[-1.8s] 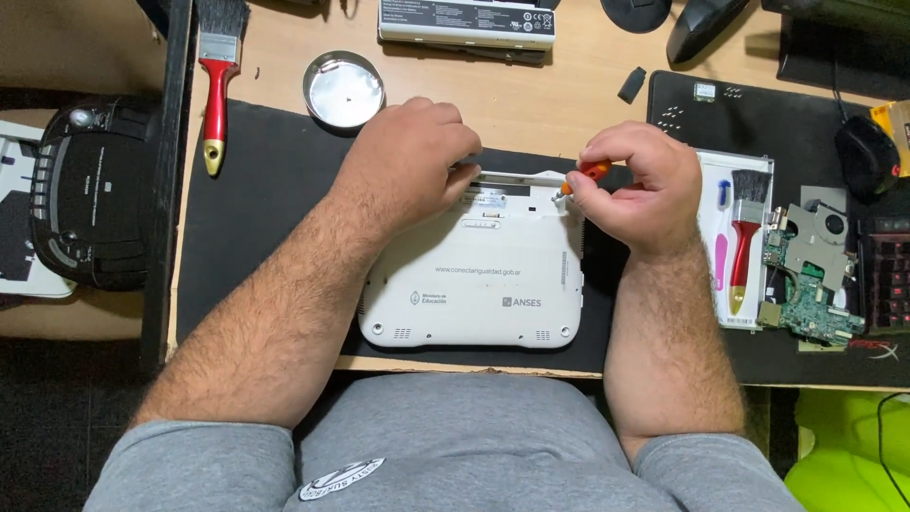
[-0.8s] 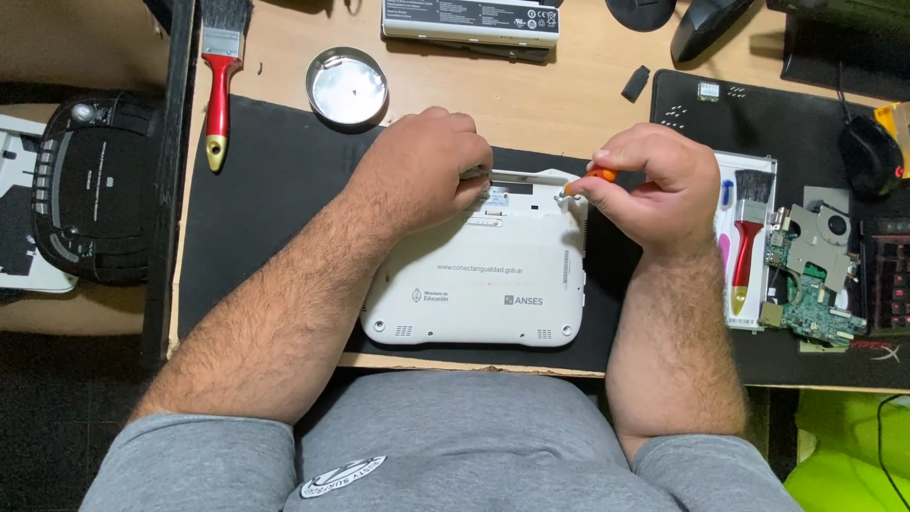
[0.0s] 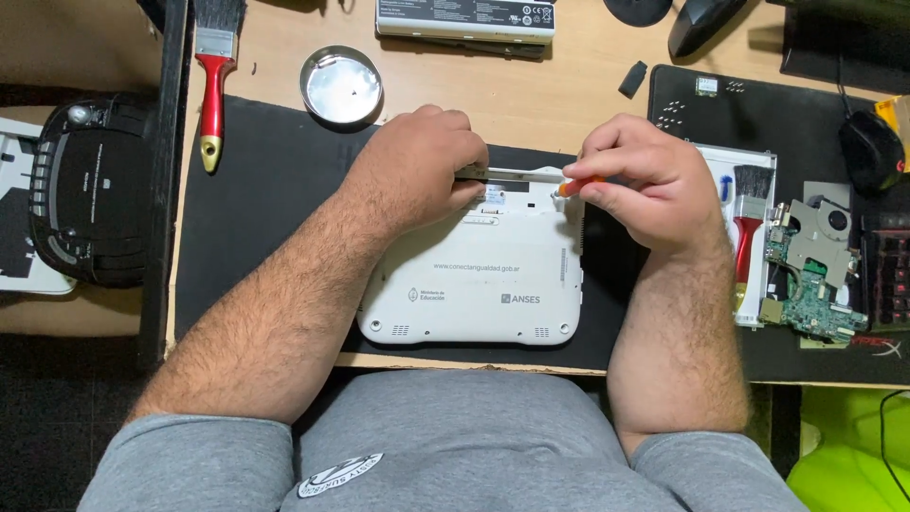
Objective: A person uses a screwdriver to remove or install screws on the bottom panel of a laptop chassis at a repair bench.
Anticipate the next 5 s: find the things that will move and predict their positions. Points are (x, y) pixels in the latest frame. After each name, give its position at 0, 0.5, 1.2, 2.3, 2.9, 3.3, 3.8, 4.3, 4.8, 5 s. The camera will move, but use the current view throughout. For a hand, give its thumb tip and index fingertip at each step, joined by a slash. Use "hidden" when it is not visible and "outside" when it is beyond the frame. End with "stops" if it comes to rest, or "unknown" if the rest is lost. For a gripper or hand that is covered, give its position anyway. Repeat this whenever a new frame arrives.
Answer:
orange-handled screwdriver: (579, 183) (574, 178) (594, 162) (590, 167) (584, 174) (587, 173) (593, 172) (597, 165) (592, 167) (589, 168)
left hand: (481, 188)/(479, 166) (480, 189)/(477, 165) (480, 189)/(479, 164) (580, 194)/(567, 176) (574, 196)/(586, 150) (580, 191)/(595, 141) (578, 193)/(598, 134) (559, 165)/(578, 114) (528, 175)/(534, 167) (529, 180)/(533, 178)
right hand: (576, 185)/(575, 170) (613, 179)/(599, 187) (621, 124)/(596, 139) (580, 171)/(596, 173) (573, 172)/(583, 162) (571, 186)/(582, 158) (575, 183)/(579, 155) (580, 164)/(586, 148) (575, 162)/(581, 148) (570, 164)/(577, 151)

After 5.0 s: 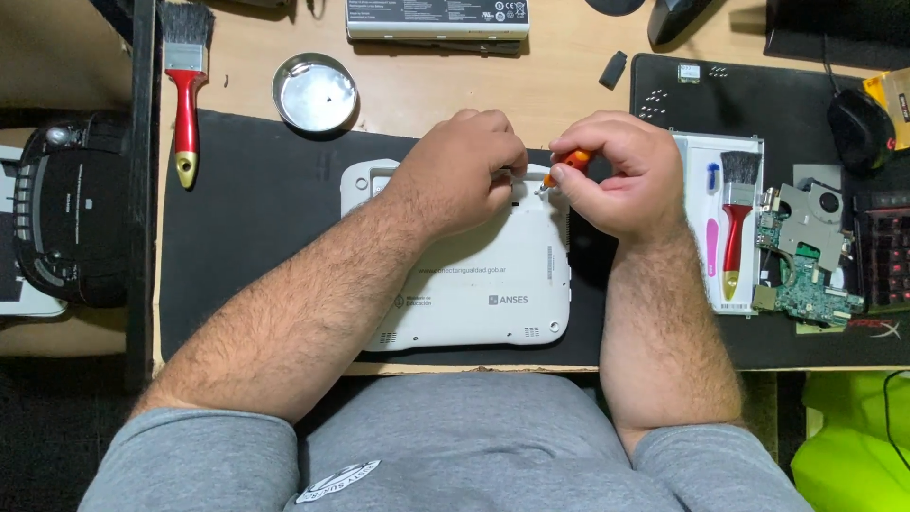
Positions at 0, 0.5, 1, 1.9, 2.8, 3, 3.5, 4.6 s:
left hand: (511, 179)/(514, 177) (512, 186)/(511, 185) (513, 189)/(511, 186) (513, 191)/(511, 186) (513, 192)/(510, 189) (513, 191)/(510, 188) (512, 192)/(511, 190) (527, 200)/(528, 184)
right hand: (548, 161)/(555, 148) (550, 160)/(556, 145) (548, 162)/(553, 150) (547, 163)/(550, 151) (545, 164)/(547, 153) (547, 163)/(549, 151) (545, 165)/(549, 156) (576, 165)/(582, 151)

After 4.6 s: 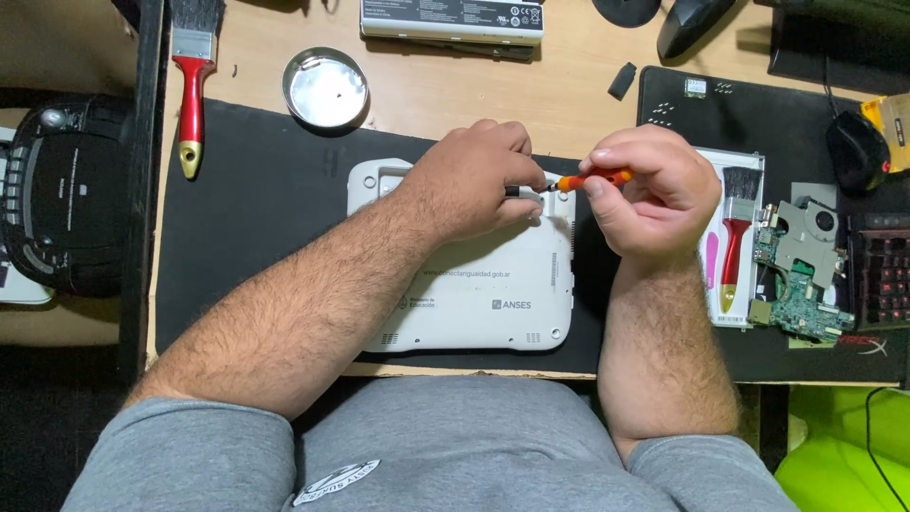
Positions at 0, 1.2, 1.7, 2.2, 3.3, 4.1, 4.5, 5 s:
orange-handled screwdriver: (589, 179) (404, 176) (400, 163) stops
left hand: (534, 206)/(535, 190) (332, 93)/(327, 77) (375, 171)/(378, 152) (367, 165)/(383, 167) (367, 166)/(382, 167) (368, 166)/(384, 166) (375, 169)/(388, 167) (382, 177)/(393, 172)
right hand: (587, 173)/(594, 160) (395, 188)/(378, 160) (393, 169)/(384, 145) stops

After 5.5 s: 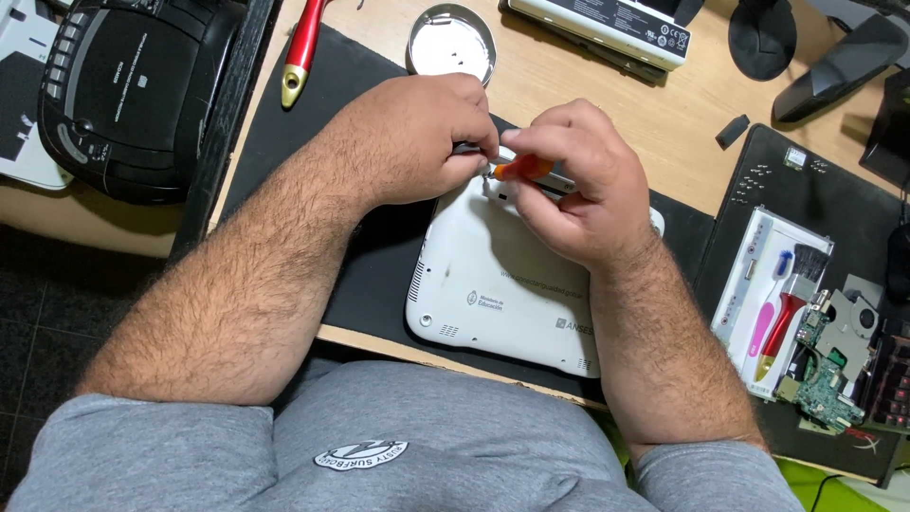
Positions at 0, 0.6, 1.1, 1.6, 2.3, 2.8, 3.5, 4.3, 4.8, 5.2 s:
right hand: (514, 170)/(509, 139) (529, 178)/(508, 143) (518, 163)/(515, 145) (526, 164)/(518, 151) (514, 163)/(509, 156) (516, 163)/(510, 159) (516, 166)/(509, 165) (514, 167)/(510, 168) (524, 172)/(511, 150) (522, 166)/(515, 146)

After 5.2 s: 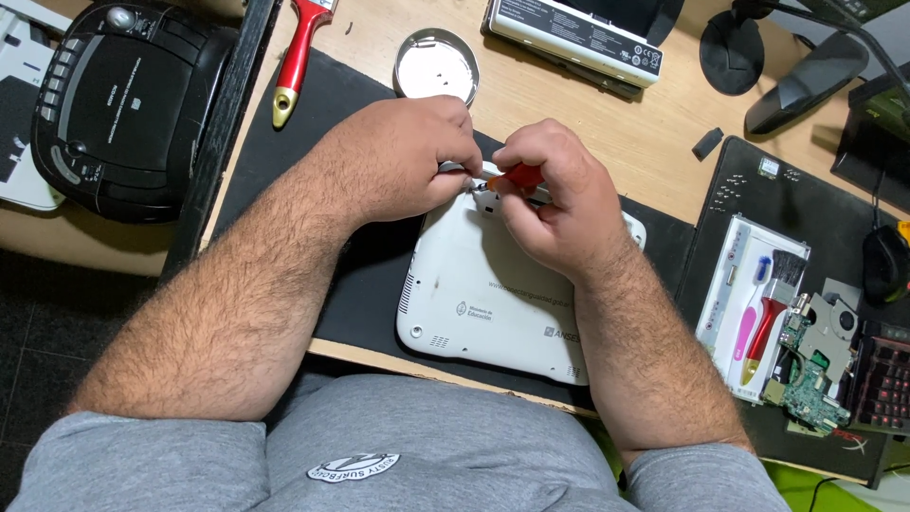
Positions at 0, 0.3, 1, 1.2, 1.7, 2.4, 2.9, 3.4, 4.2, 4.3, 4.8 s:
orange-handled screwdriver: (513, 178) (513, 178) (513, 179) (512, 178) (507, 184) (525, 178) (554, 170) (665, 140) (636, 219) (625, 219) (594, 205)
left hand: (470, 174)/(467, 178) (471, 174)/(466, 176) (470, 174)/(467, 176) (468, 174)/(465, 177) (471, 173)/(466, 176) (471, 184)/(470, 178) (470, 154)/(464, 158) (431, 77)/(437, 54) (540, 178)/(560, 171) (544, 168)/(568, 164) (540, 182)/(553, 182)
right hand: (505, 181)/(498, 162) (508, 187)/(497, 166) (510, 186)/(498, 173) (511, 184)/(500, 173) (504, 187)/(496, 185) (524, 178)/(522, 179) (556, 174)/(568, 173) (657, 142)/(756, 126) (610, 212)/(653, 200) (591, 223)/(637, 206) (574, 208)/(604, 196)

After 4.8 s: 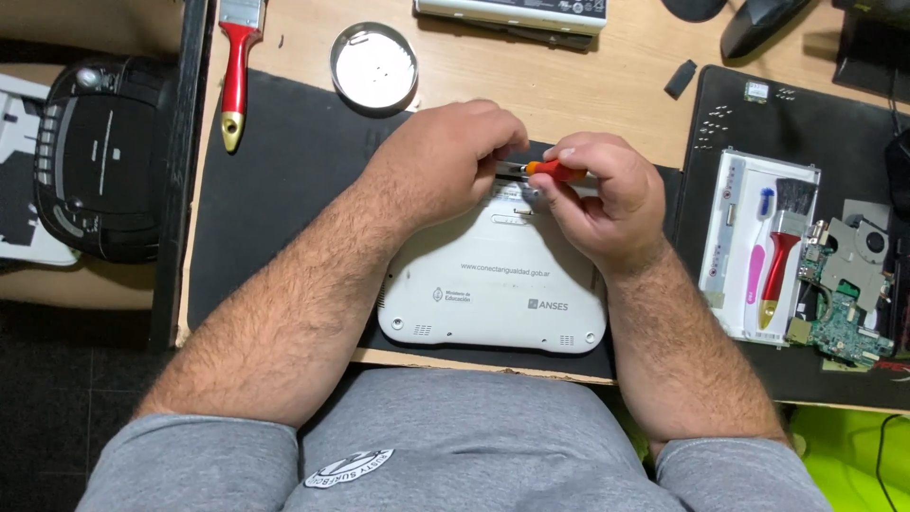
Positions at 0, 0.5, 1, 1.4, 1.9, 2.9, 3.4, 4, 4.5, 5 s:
left hand: (497, 156)/(510, 153) (491, 167)/(509, 156) (490, 165)/(509, 155) (526, 182)/(523, 165) (535, 175)/(537, 172) (529, 185)/(529, 165) (533, 180)/(558, 112) (530, 176)/(562, 113) (533, 177)/(561, 105) (529, 180)/(557, 101)
right hand: (531, 175)/(558, 158) (536, 176)/(567, 153) (533, 175)/(553, 150) (543, 180)/(542, 142) (547, 162)/(543, 146) (533, 181)/(541, 166) (517, 191)/(530, 152) (537, 179)/(540, 157) (527, 177)/(529, 167) (528, 178)/(534, 161)

